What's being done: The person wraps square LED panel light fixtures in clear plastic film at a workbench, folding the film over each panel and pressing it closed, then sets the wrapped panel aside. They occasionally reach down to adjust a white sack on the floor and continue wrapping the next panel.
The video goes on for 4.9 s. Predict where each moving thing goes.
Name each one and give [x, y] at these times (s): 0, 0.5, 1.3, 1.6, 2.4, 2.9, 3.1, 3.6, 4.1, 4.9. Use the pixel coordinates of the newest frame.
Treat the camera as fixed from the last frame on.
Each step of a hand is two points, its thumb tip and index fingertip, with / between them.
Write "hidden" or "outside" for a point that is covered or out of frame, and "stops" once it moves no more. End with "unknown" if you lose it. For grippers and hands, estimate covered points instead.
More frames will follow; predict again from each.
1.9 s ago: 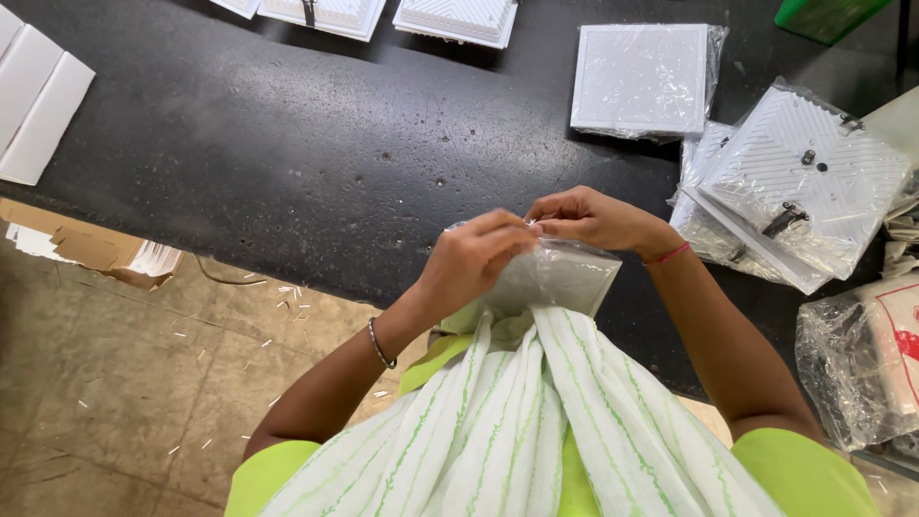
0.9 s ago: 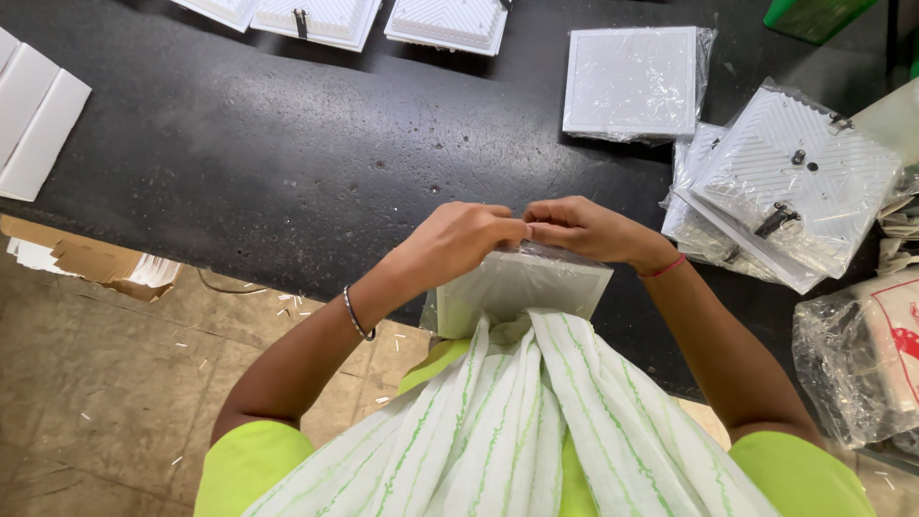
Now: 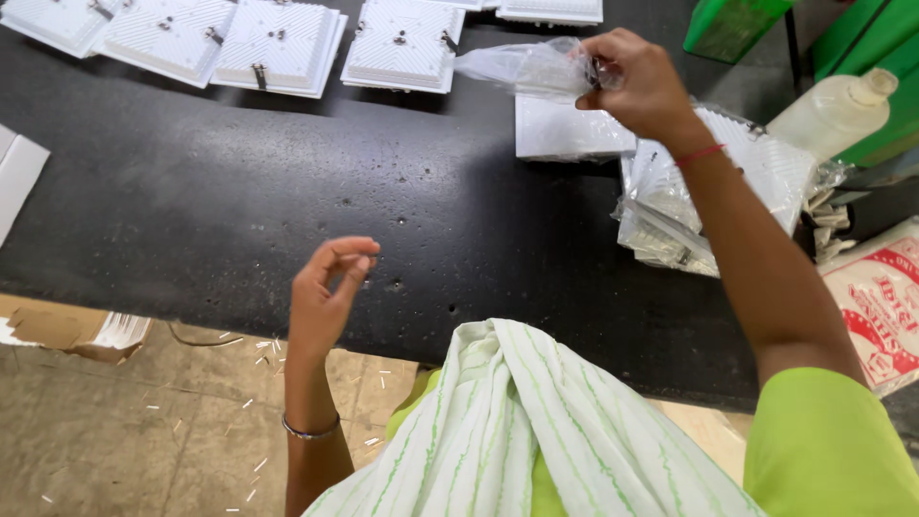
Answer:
square white LED panel in clear plastic: [534, 68] [584, 100] [566, 117] stops
square white LED panel with ribbed back: [404, 42] [404, 42] [380, 34] [391, 82] [386, 201] [401, 208] stops
square white LED panel with smooth face: hidden hidden [399, 50] [401, 94] [376, 202] [398, 210] stops
white sack: [704, 435] [704, 435] [704, 435] [704, 435] [712, 480] outside [689, 513] outside outside [694, 450]
left hand: [362, 260]/[365, 245] [358, 278]/[360, 264] [380, 53]/[356, 77] [382, 103]/[357, 114] [331, 233]/[342, 229] [626, 484]/[635, 480] [615, 456]/[623, 455] [651, 469]/[682, 468] [684, 511]/[719, 508] [755, 453]/[777, 376]
right hand: [578, 105]/[574, 60] [589, 148]/[577, 121] [551, 376]/[557, 358] [580, 385]/[584, 372] [629, 462]/[652, 446] [589, 508]/[581, 485] outside/[578, 495] outside outside outside

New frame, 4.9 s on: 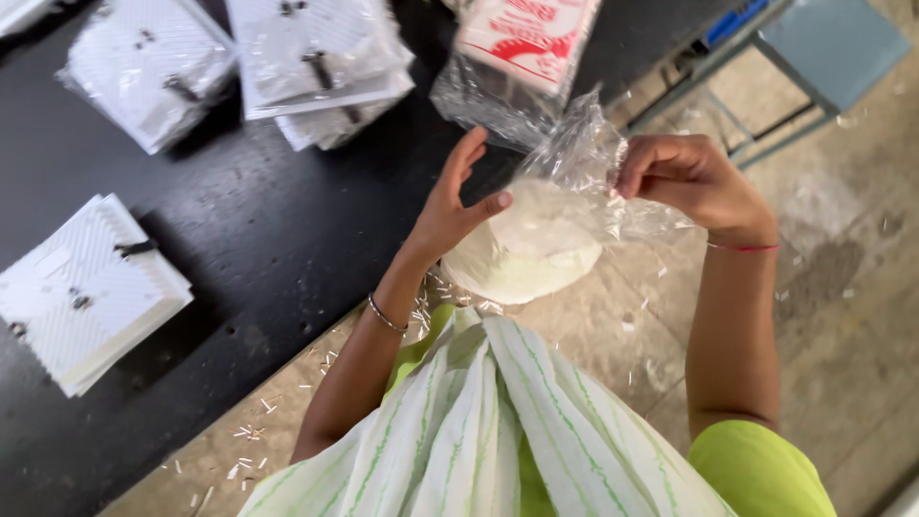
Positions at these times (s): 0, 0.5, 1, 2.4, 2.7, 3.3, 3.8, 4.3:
square white LED panel with ribbed back: [86, 294] [86, 294] [86, 294] [86, 294] [86, 294] [86, 294] [162, 237] [134, 311]
clear plastic film bag: [603, 180] [349, 144] outside outside outside outside outside outside
left hand: [510, 203]/[481, 133] [253, 214]/[265, 204] [1, 353]/[18, 322] [81, 411]/outside [60, 437]/[1, 421] outside outside outside
right hand: [628, 191]/[629, 191] [421, 40]/outside [60, 143]/[79, 128] [107, 404]/[56, 398] [123, 414]/[98, 410] [119, 299]/[91, 276] [191, 200]/[191, 184] [114, 242]/[118, 249]

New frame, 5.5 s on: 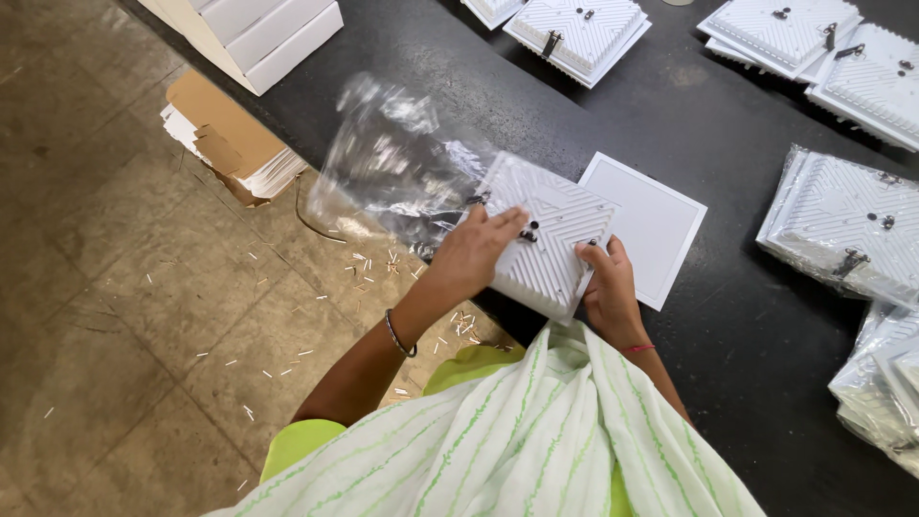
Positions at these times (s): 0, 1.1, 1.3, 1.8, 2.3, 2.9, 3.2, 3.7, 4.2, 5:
square white LED panel with ribbed back: [537, 236] [528, 212] [525, 225] [529, 207] [520, 200] [504, 188] [498, 201] [512, 206] [527, 207] [517, 189]
clear plastic film bag: [399, 165] [385, 160] [378, 123] [401, 124] [395, 115] [382, 163] [380, 200] [392, 206] [419, 186] [420, 146]
left hand: [482, 241]/[517, 205] [462, 232]/[509, 180] [456, 215]/[491, 164] [454, 226]/[494, 181] [454, 224]/[499, 181] [456, 201]/[486, 152] [468, 207]/[499, 156] [473, 194]/[501, 131] [480, 206]/[516, 149] [507, 226]/[553, 183]
right hand: [582, 249]/[585, 227] [576, 230]/[584, 210] [573, 238]/[581, 212] [573, 232]/[579, 210] [561, 223]/[568, 205] [550, 205]/[553, 184] [546, 213]/[549, 191] [562, 218]/[561, 193] [580, 221]/[579, 192] [571, 208]/[570, 193]

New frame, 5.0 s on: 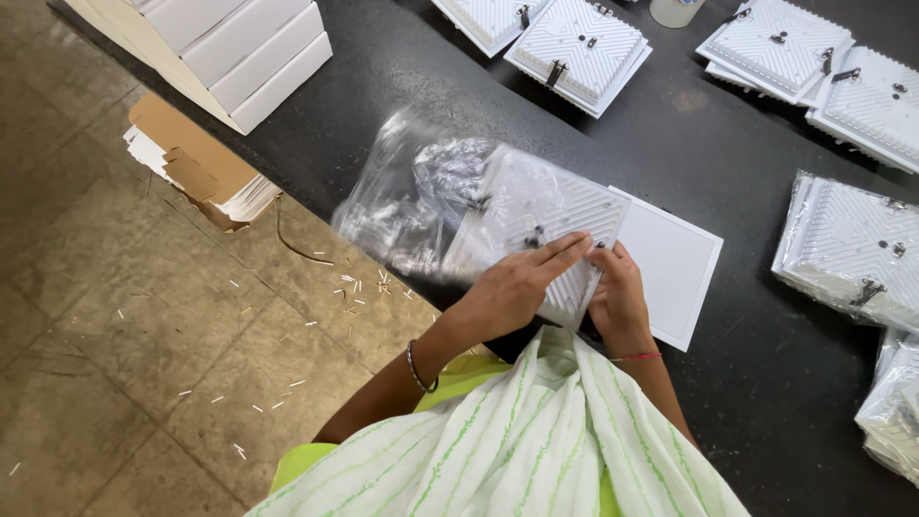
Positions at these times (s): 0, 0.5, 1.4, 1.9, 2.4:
square white LED panel with ribbed back: [537, 236] [498, 237] [502, 186] [663, 379] [741, 434]
clear plastic film bag: [438, 201] [480, 227] [517, 184] [699, 368] [774, 426]
left hand: [535, 281]/[586, 238] [597, 314]/[664, 309] [485, 216]/[488, 189] [644, 305]/[638, 293] [756, 374]/[736, 365]
right hand: [593, 252]/[590, 235] [567, 246]/[557, 244] [558, 200]/[548, 181] [781, 337]/[754, 320] [806, 422]/[789, 390]

